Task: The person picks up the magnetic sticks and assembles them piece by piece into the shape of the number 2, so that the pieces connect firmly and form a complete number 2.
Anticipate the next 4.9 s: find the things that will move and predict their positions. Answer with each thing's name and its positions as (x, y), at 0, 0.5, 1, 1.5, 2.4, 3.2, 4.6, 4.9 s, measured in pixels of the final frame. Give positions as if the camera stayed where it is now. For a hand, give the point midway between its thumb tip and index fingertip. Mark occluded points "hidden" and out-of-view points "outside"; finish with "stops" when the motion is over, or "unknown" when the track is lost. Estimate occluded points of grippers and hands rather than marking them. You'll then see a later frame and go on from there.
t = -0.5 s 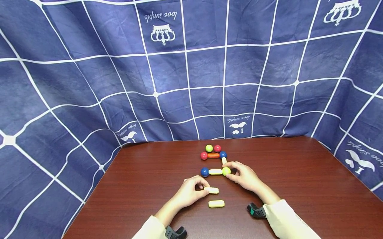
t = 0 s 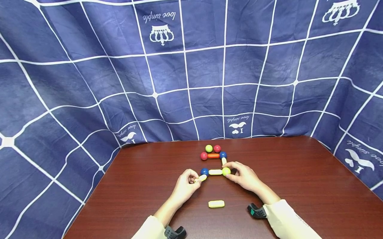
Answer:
left hand: (198, 184) (198, 183) (203, 185) (205, 188) (203, 185) (200, 177) (206, 146) (207, 148)

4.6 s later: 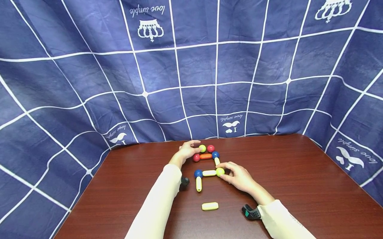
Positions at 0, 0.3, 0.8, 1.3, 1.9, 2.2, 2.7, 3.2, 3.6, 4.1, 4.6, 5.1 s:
yellow-green magnetic ball: (202, 149) (202, 148) (202, 148) (194, 145) (188, 155) (187, 165) (191, 187) (194, 193) (195, 195) (198, 196) stops
left hand: (199, 146) (201, 148) (201, 150) (193, 147) (186, 157) (186, 168) (189, 189) (192, 196) (193, 198) (196, 198) (196, 195) (196, 173)

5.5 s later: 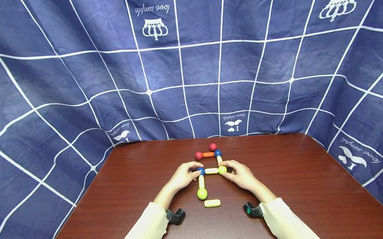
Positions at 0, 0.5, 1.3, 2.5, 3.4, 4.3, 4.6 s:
pale yellow magnetic stick: (212, 203) (212, 203) (212, 203) (212, 203) (212, 203) (215, 190) (214, 191)
left hand: (200, 172) (200, 172) (199, 182) (200, 194) stops
right hand: (219, 172) (219, 172) (219, 171) (220, 175) (214, 205) (216, 194) (216, 194)

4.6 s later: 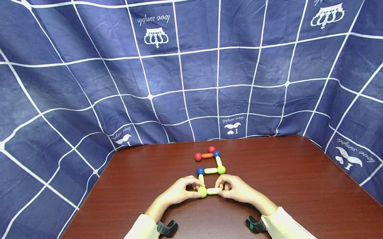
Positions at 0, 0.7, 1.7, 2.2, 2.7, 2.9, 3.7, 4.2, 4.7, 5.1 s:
red magnetic ball: (212, 149) (212, 149) (212, 149) (212, 149) (212, 149) (210, 149) (212, 148) (216, 144) (222, 150) (224, 162)
right hand: (216, 194) (216, 193) (216, 170) (215, 149) (211, 146) (209, 147) (210, 147) (216, 144) (221, 150) (221, 163)

